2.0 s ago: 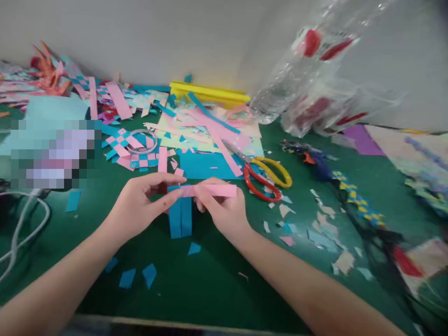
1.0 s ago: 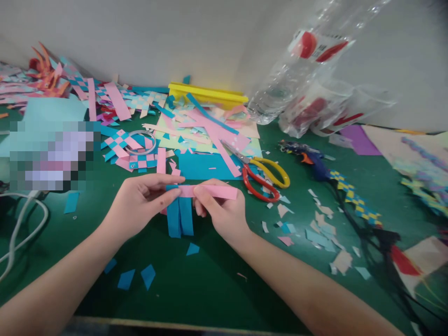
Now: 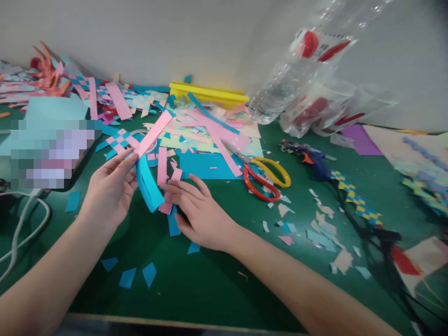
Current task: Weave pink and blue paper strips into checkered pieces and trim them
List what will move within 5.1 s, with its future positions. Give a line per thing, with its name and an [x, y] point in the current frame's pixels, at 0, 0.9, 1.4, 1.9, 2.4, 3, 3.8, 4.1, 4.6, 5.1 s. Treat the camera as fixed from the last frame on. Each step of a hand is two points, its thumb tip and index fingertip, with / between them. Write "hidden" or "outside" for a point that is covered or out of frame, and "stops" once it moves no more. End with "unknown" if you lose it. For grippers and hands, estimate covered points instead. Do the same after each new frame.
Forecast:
pink and blue woven paper piece: [147, 170] [150, 172] [152, 174] [155, 177] [155, 180] [153, 179] [158, 187] stops
folded blue paper strip: [174, 224] [174, 224] [172, 219] [181, 211] [192, 209] [185, 201] [241, 175] [239, 173] [214, 194] [219, 191]
folded pink paper strip: [171, 190] [201, 170] [219, 172] stops
left hand: [138, 155]/[136, 147] [143, 158]/[140, 150] [146, 158]/[142, 152] [150, 159]/[145, 151] [152, 162]/[148, 156] [150, 161]/[145, 153] [157, 167]/[154, 162] [161, 168]/[157, 162] [163, 175]/[162, 169] [160, 174]/[159, 168]
right hand: [178, 212]/[164, 205] [207, 183]/[196, 188] [173, 211]/[166, 195] [186, 193]/[197, 166] [200, 177]/[200, 170] [187, 192]/[193, 166] [211, 165]/[210, 164] [209, 168]/[206, 171] [205, 171]/[206, 167] [206, 172]/[207, 165]

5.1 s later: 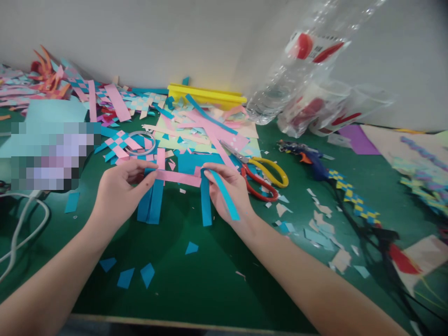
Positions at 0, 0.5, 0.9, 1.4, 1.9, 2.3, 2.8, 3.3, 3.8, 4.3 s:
pink and blue woven paper piece: [156, 190] [159, 194] [164, 202] [168, 202] [172, 195] [173, 197] [173, 197] [175, 197] [175, 196] [181, 202]
folded blue paper strip: [216, 191] [206, 201] [185, 212] [187, 210] [183, 205] [188, 202] [189, 203] [191, 201] [189, 197] [195, 209]
left hand: [158, 175]/[157, 169] [163, 179]/[163, 174] [172, 182]/[171, 179] [174, 182]/[171, 178] [170, 182]/[171, 176] [175, 183]/[174, 177] [173, 180]/[171, 174] [177, 183]/[174, 178] [176, 181]/[173, 176] [182, 187]/[180, 179]
right hand: [203, 172]/[204, 166] [199, 178]/[195, 172] [194, 183]/[181, 182] [203, 187]/[185, 181] [192, 185]/[189, 175] [184, 193]/[183, 179] [184, 191]/[185, 188] [185, 190]/[185, 185] [183, 193]/[185, 181] [191, 187]/[189, 184]

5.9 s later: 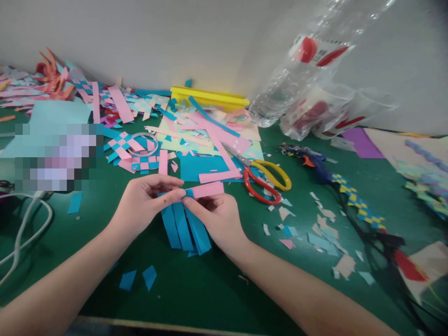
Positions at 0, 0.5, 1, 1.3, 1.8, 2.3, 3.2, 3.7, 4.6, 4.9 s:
pink and blue woven paper piece: [181, 215] [174, 216] [173, 230] [181, 224] [187, 219] [188, 221] [190, 217] [190, 218] [179, 221] [178, 219]
folded blue paper strip: [198, 228] [185, 222] [183, 232] [193, 229] [198, 222] [200, 224] [202, 219] [201, 221] [190, 227] [189, 224]
folded pink paper strip: [163, 164] [163, 164] [163, 164] [163, 164] [159, 168] [157, 171] [161, 195] [169, 200] [128, 201] [140, 199]
left hand: [186, 191]/[184, 184] [182, 192]/[179, 193] [180, 199]/[178, 204] [158, 179]/[159, 178] [152, 182]/[167, 176] [153, 182]/[162, 180] [155, 178]/[159, 175] [185, 201]/[182, 188] [190, 204]/[187, 197] [187, 199]/[184, 197]
right hand: [183, 198]/[182, 200] [193, 186]/[194, 193] [188, 201]/[195, 206] [193, 198]/[199, 200] [200, 192]/[204, 194] [200, 192]/[203, 195] [203, 188]/[205, 191] [200, 193]/[206, 199] [192, 199]/[193, 202] [192, 200]/[191, 198]

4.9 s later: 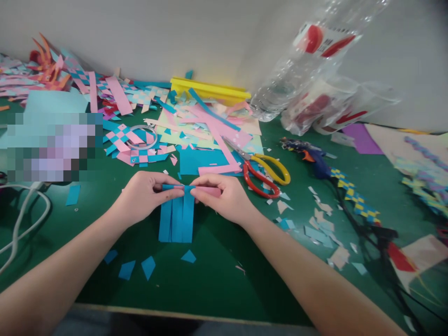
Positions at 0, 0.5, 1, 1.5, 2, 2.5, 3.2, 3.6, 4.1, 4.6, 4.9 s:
pink and blue woven paper piece: [176, 211] [184, 203] [193, 202] [192, 203] [195, 202] [185, 203] [182, 207] [183, 206] [181, 208] stops
folded blue paper strip: [188, 216] [196, 210] [204, 207] [203, 207] [205, 207] [195, 208] [190, 210] [191, 212] [190, 214] [185, 216] [189, 215]
folded pink paper strip: [138, 190] [158, 186] [156, 185] [166, 178] [164, 178] [180, 169] [188, 181] [195, 194] [195, 200] [190, 198] [191, 200]
left hand: [185, 191]/[183, 190] [168, 176]/[169, 175] [165, 187]/[161, 177] [168, 181]/[170, 165] [167, 174]/[170, 158] [174, 179]/[182, 169] [179, 192]/[190, 171] [181, 191]/[188, 179] [184, 204]/[187, 197] [185, 205]/[187, 193] [186, 201]/[191, 194]
right hand: [190, 192]/[189, 191] [196, 186]/[204, 193] [202, 184]/[209, 192] [200, 184]/[208, 192] [205, 184]/[210, 189] [196, 184]/[206, 196] [194, 184]/[199, 190] [195, 184]/[194, 186] [193, 184]/[198, 182] [195, 192]/[203, 197] [192, 195]/[199, 197]

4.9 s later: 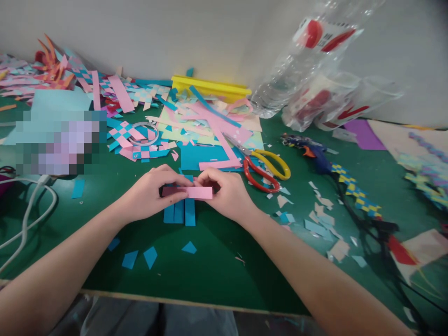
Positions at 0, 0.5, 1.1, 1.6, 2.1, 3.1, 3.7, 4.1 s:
folded pink paper strip: [192, 192] [185, 180] [172, 172] [165, 172] [161, 183] [162, 195] [169, 196] [170, 196]
left hand: [186, 193]/[192, 188] [179, 180]/[179, 178] [171, 172]/[172, 171] [159, 168]/[164, 170] [154, 173]/[158, 180] [158, 184]/[163, 183] [166, 187]/[168, 184] [167, 186]/[169, 184]
right hand: [192, 188]/[200, 190] [179, 209]/[179, 188] [178, 211]/[176, 191] [174, 214]/[176, 198] [173, 216]/[176, 198] [176, 189]/[184, 199] [178, 183]/[187, 199] [178, 185]/[186, 198]

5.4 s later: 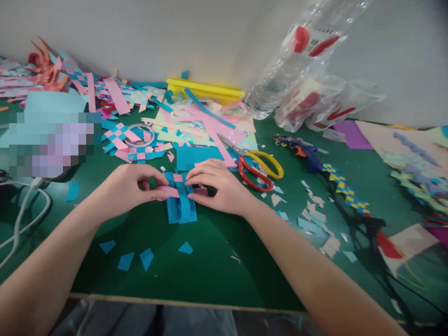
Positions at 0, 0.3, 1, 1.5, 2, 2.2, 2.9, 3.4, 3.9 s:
folded pink paper strip: [170, 192] [175, 193] [178, 191] [182, 190] [185, 189] [187, 190] [184, 190] stops
left hand: [174, 194]/[164, 190] [175, 194]/[164, 192] [177, 191]/[171, 191] [175, 182]/[177, 180] [174, 181]/[163, 196] [184, 193]/[175, 200] [172, 200]/[171, 174] [170, 195]/[170, 178] [180, 204]/[178, 178]
right hand: [189, 196]/[187, 189] [188, 198]/[189, 194] [188, 199]/[182, 186] [200, 185]/[189, 180] [204, 174]/[196, 181] [205, 173]/[196, 181] [191, 196]/[190, 180] [192, 196]/[190, 182] [191, 205]/[188, 184]

